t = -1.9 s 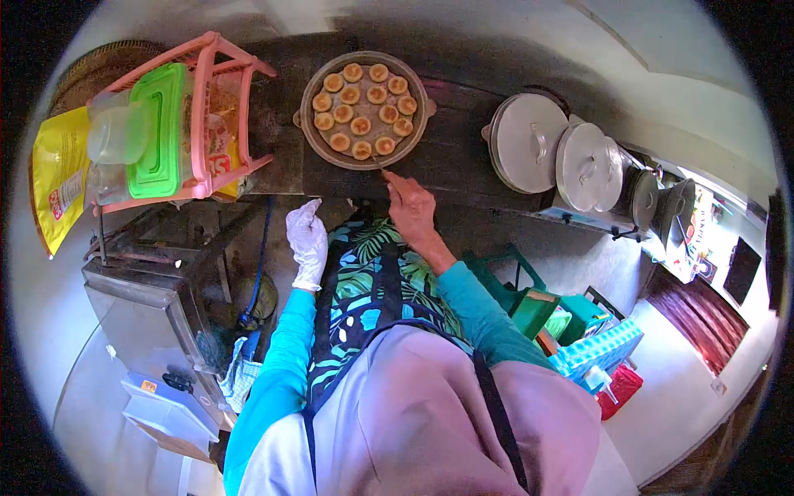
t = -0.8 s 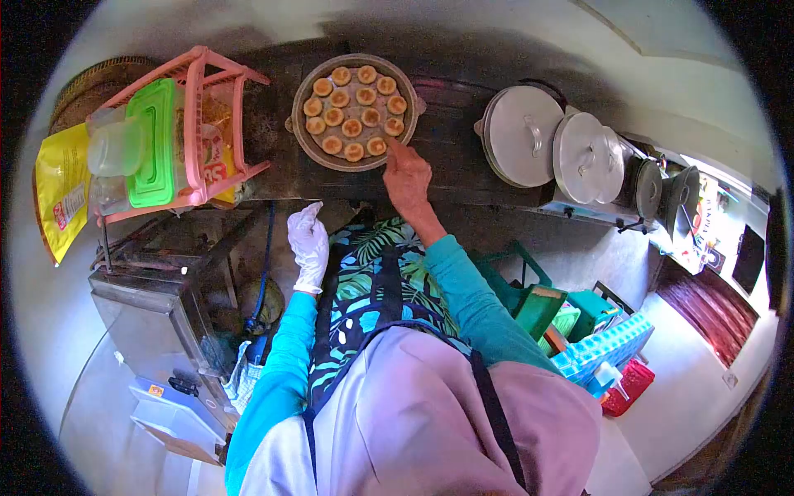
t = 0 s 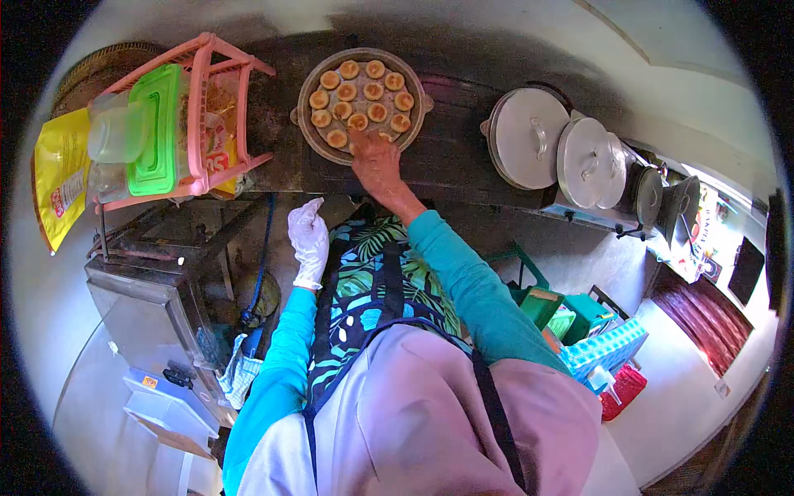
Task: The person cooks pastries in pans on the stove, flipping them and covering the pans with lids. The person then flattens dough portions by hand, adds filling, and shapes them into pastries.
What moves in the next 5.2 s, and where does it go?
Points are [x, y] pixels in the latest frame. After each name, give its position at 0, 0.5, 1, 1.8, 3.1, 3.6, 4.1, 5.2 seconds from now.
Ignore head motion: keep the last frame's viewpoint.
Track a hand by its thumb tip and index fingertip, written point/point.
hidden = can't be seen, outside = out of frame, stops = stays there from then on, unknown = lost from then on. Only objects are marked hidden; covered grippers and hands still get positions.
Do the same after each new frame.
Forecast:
small metal spatula: [350, 128] [365, 138] [381, 128] [575, 150] [348, 100] [452, 188] [597, 213] [613, 156]
round aluminium lid: [583, 162] [583, 162] [583, 162] [564, 163] [365, 108] stops
left hand: [315, 217]/[320, 201] [319, 216]/[325, 201] [326, 210]/[332, 195] [331, 219]/[338, 203] [322, 229]/[317, 218] [388, 222]/[392, 208] [499, 239]/[500, 229] [488, 218]/[483, 209]
right hand: [360, 150]/[354, 129] [378, 158]/[373, 140] [395, 149]/[393, 136] [564, 164]/[571, 167] [370, 114]/[378, 113] [449, 218]/[448, 210] [587, 230]/[585, 230] [610, 169]/[609, 176]

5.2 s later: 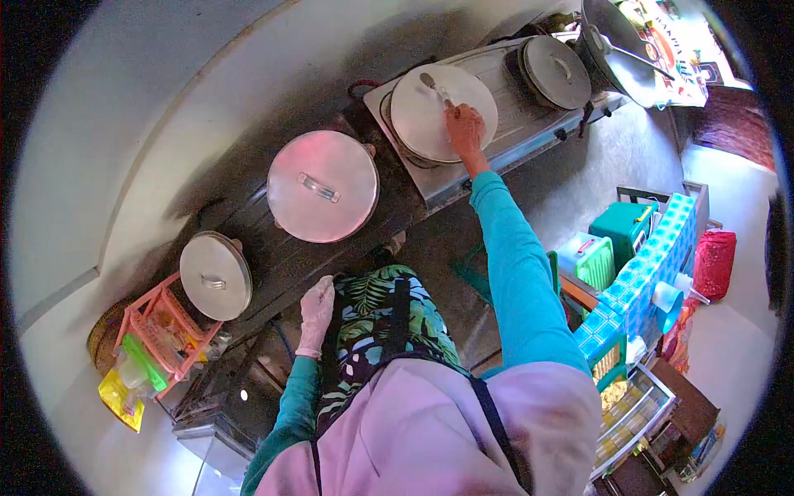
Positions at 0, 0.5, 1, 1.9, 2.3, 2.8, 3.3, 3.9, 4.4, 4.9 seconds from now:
small metal spatula: [438, 92] [552, 75] [484, 87] [235, 256] [291, 185] [472, 108] [477, 112] [467, 119] [476, 102] [456, 112]
round aluminium lid: [443, 113] [545, 91] [485, 106] [257, 248] stops
left hand: [330, 287]/[328, 278] [328, 288]/[326, 281] [323, 291]/[321, 283] [297, 316]/[298, 305] [311, 281]/[313, 270] [446, 118]/[432, 99] [442, 116]/[438, 109] [449, 108]/[444, 92] [423, 114]/[413, 103] [429, 118]/[417, 106]
right hand: [446, 109]/[457, 114] [545, 94]/[547, 93] [485, 107]/[496, 112] [258, 260]/[258, 254] [322, 218]/[316, 203] [483, 122]/[485, 116] [490, 126]/[489, 121] [478, 129]/[478, 125] [486, 121]/[484, 113] [472, 126]/[469, 117]

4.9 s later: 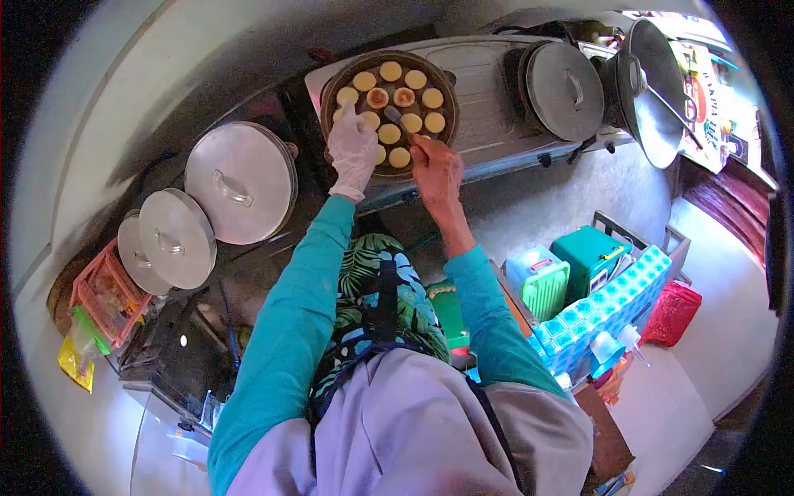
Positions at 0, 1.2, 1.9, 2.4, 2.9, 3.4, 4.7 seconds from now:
small metal spatula: [401, 125] [431, 143] [423, 149] [455, 139] [456, 119] [450, 102] [392, 90]
left hand: [367, 123]/[358, 104] [404, 139]/[398, 126] [406, 134]/[404, 111] [427, 130]/[421, 106] [427, 110]/[420, 90] [407, 93]/[402, 79] [358, 87]/[348, 77]
right hand: [417, 147]/[417, 134] [447, 170]/[450, 158] [434, 168]/[435, 157] [465, 168]/[468, 156] [463, 141]/[464, 128] [451, 126]/[454, 109] [403, 113]/[404, 100]

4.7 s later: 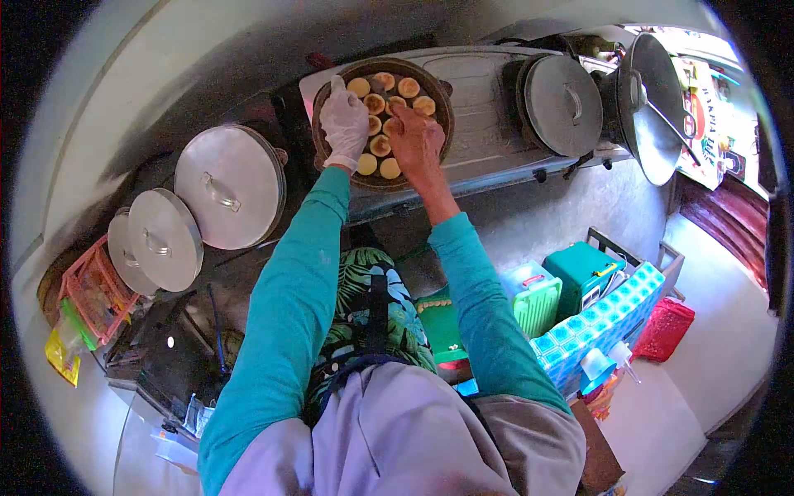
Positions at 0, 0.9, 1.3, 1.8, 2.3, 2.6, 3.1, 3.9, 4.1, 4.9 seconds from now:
small metal spatula: [386, 98] [366, 120] [358, 144] [354, 144] [360, 162] [374, 158] [371, 167] [384, 182] [410, 181] [440, 168]
left hand: [352, 94]/[342, 83] [318, 128]/[305, 109] [310, 139]/[300, 123] [321, 147]/[320, 124] [330, 158]/[328, 152] [301, 154]/[307, 136] [340, 147]/[334, 120] [342, 158]/[345, 149] [362, 164]/[365, 155] [399, 163]/[395, 144]
right hand: [396, 122]/[397, 109] [381, 147]/[379, 134] [370, 156]/[369, 143] [366, 170]/[366, 156] [377, 193]/[376, 178] [386, 191]/[387, 176] [380, 189]/[381, 176] [393, 202]/[394, 188] [411, 213]/[414, 199] [447, 197]/[448, 184]

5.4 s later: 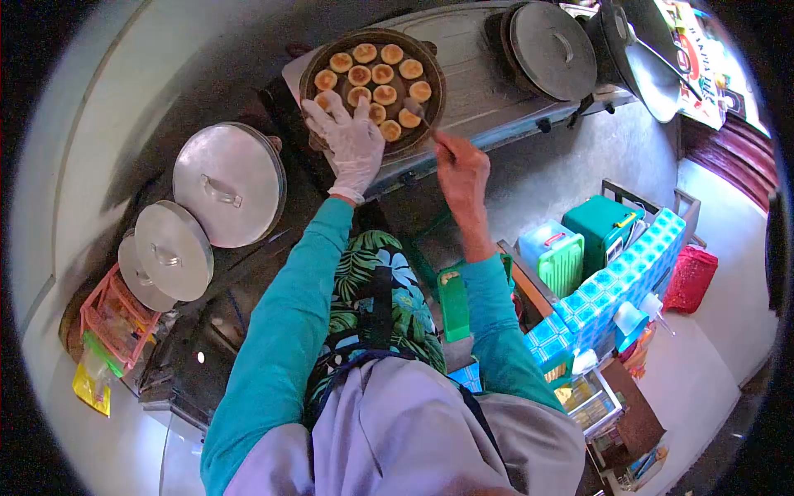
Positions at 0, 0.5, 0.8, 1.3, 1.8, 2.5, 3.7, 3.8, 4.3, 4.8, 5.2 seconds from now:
small metal spatula: [422, 118] [399, 114] [403, 126] [389, 107] [378, 78] [345, 106] [371, 74] [351, 84] [350, 90] [342, 103] [347, 92]
small round pastry: [359, 95] [359, 95] [359, 95] [359, 95] [359, 95] [348, 98] stops
left hand: [369, 123]/[372, 102] [361, 104]/[351, 91] [360, 97]/[343, 81] [317, 198]/[311, 172] [308, 270]/[308, 251] [299, 270]/[297, 250] stops
right hand: [437, 147]/[437, 134] [415, 136]/[414, 124] [417, 143]/[416, 129] [412, 131]/[408, 120] [401, 101]/[389, 85] [364, 129]/[354, 111] [378, 92]/[369, 75] [369, 99]/[361, 83] [363, 108]/[349, 93] [355, 114]/[347, 101] [356, 109]/[346, 95]

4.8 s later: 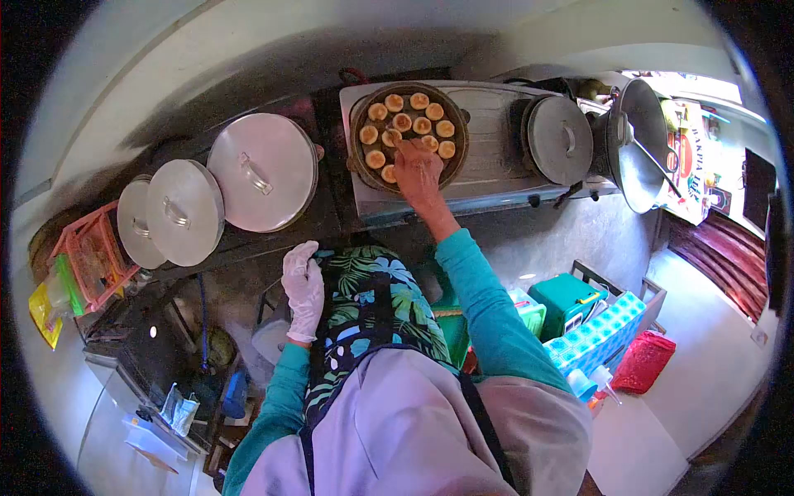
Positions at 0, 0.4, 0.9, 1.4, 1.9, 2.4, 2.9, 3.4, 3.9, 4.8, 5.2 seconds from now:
small metal spatula: [393, 140] [399, 133] [385, 143] [395, 140] [402, 144] [395, 146] [415, 144] [429, 137] [439, 127] [451, 148] [441, 176]
right hand: [401, 152]/[397, 140] [401, 149]/[397, 135] [390, 154]/[388, 144] [400, 162]/[401, 151] [413, 166]/[412, 154] [407, 167]/[402, 152] [421, 166]/[418, 149] [438, 160]/[437, 148] [445, 145]/[445, 136] [457, 169]/[458, 156] [453, 205]/[449, 185]

